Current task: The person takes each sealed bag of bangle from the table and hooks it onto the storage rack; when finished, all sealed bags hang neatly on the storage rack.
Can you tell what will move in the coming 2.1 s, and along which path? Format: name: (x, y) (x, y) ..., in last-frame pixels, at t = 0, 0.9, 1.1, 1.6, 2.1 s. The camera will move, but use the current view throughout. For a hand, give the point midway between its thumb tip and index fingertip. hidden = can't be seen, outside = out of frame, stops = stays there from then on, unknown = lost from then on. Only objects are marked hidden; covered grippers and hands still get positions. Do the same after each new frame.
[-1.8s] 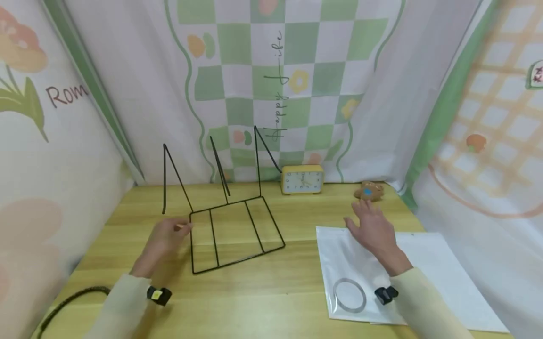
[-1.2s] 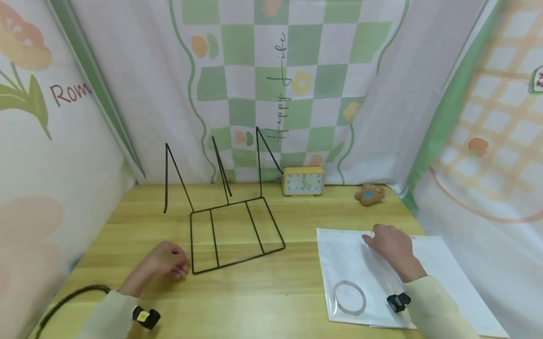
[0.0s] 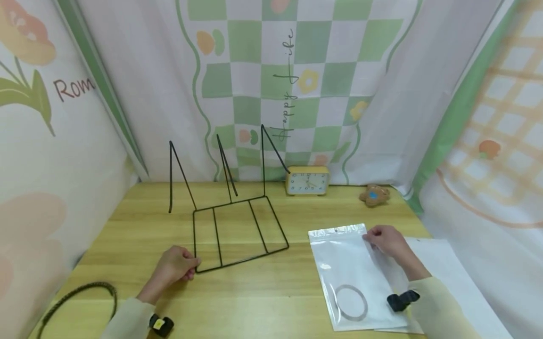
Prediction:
sealed bag with brown bangle: (350, 275) (346, 273) (341, 275) (321, 262) (294, 241)
right hand: (378, 237) (367, 226) (363, 225) (353, 216) (330, 208)

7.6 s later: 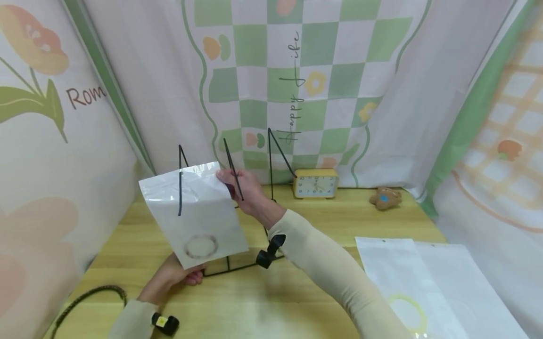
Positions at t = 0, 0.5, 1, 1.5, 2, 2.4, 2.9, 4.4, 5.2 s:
sealed bag with brown bangle: (194, 215) (193, 193) (185, 197) (185, 185) (187, 182) (186, 182) (191, 183) stops
right hand: (228, 173) (227, 166) (225, 163) (222, 156) (222, 154) (223, 152) (246, 173) (386, 237) (429, 251)

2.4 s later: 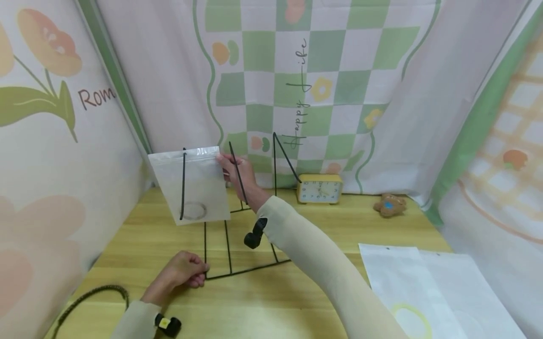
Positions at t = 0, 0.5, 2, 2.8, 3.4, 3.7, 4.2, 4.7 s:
right hand: (229, 156) (251, 176) (390, 244) (434, 259) (430, 262) (427, 256) (426, 247) (428, 246)

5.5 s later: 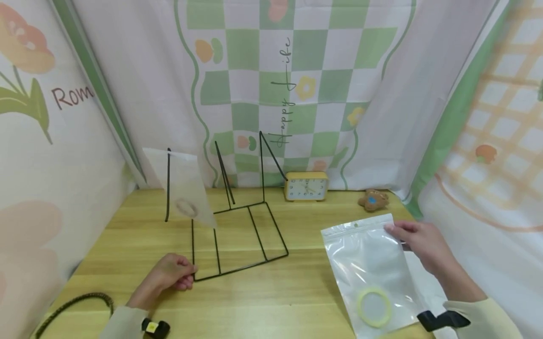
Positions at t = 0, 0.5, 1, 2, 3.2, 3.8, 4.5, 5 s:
sealed bag with yellow bangle: (370, 274) (341, 258) (315, 249) (265, 250) (242, 242) (240, 238) (235, 223) (231, 210)
right hand: (398, 227) (374, 217) (345, 210) (301, 211) (281, 202) (277, 201) (272, 191) (269, 182)

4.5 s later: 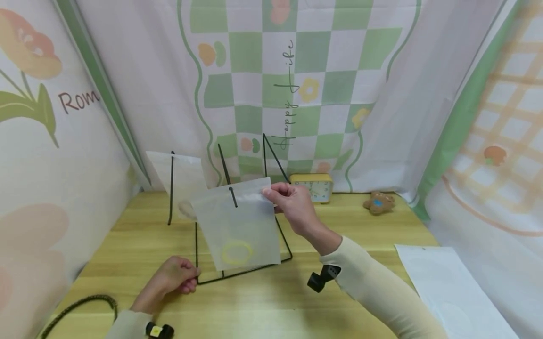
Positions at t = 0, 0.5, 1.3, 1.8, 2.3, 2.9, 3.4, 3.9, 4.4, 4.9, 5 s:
sealed bag with yellow bangle: (238, 226) (234, 212) (227, 202) (226, 194) (226, 191) (228, 185) (227, 185) (226, 182) stops
right hand: (275, 193) (272, 184) (266, 172) (261, 166) (260, 162) (260, 155) (260, 156) (258, 153) (258, 156) (269, 156) (274, 159)

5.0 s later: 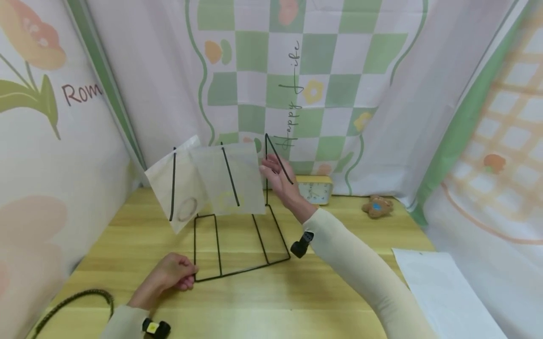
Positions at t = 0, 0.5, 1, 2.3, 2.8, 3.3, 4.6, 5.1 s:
sealed bag with white bangle: (445, 294) (445, 294) (445, 294) (445, 294) (440, 293) (440, 293) (439, 289) (438, 284)
right hand: (276, 160) (306, 198) (356, 216) (438, 250) (448, 267) (452, 270) (466, 249) (467, 244)

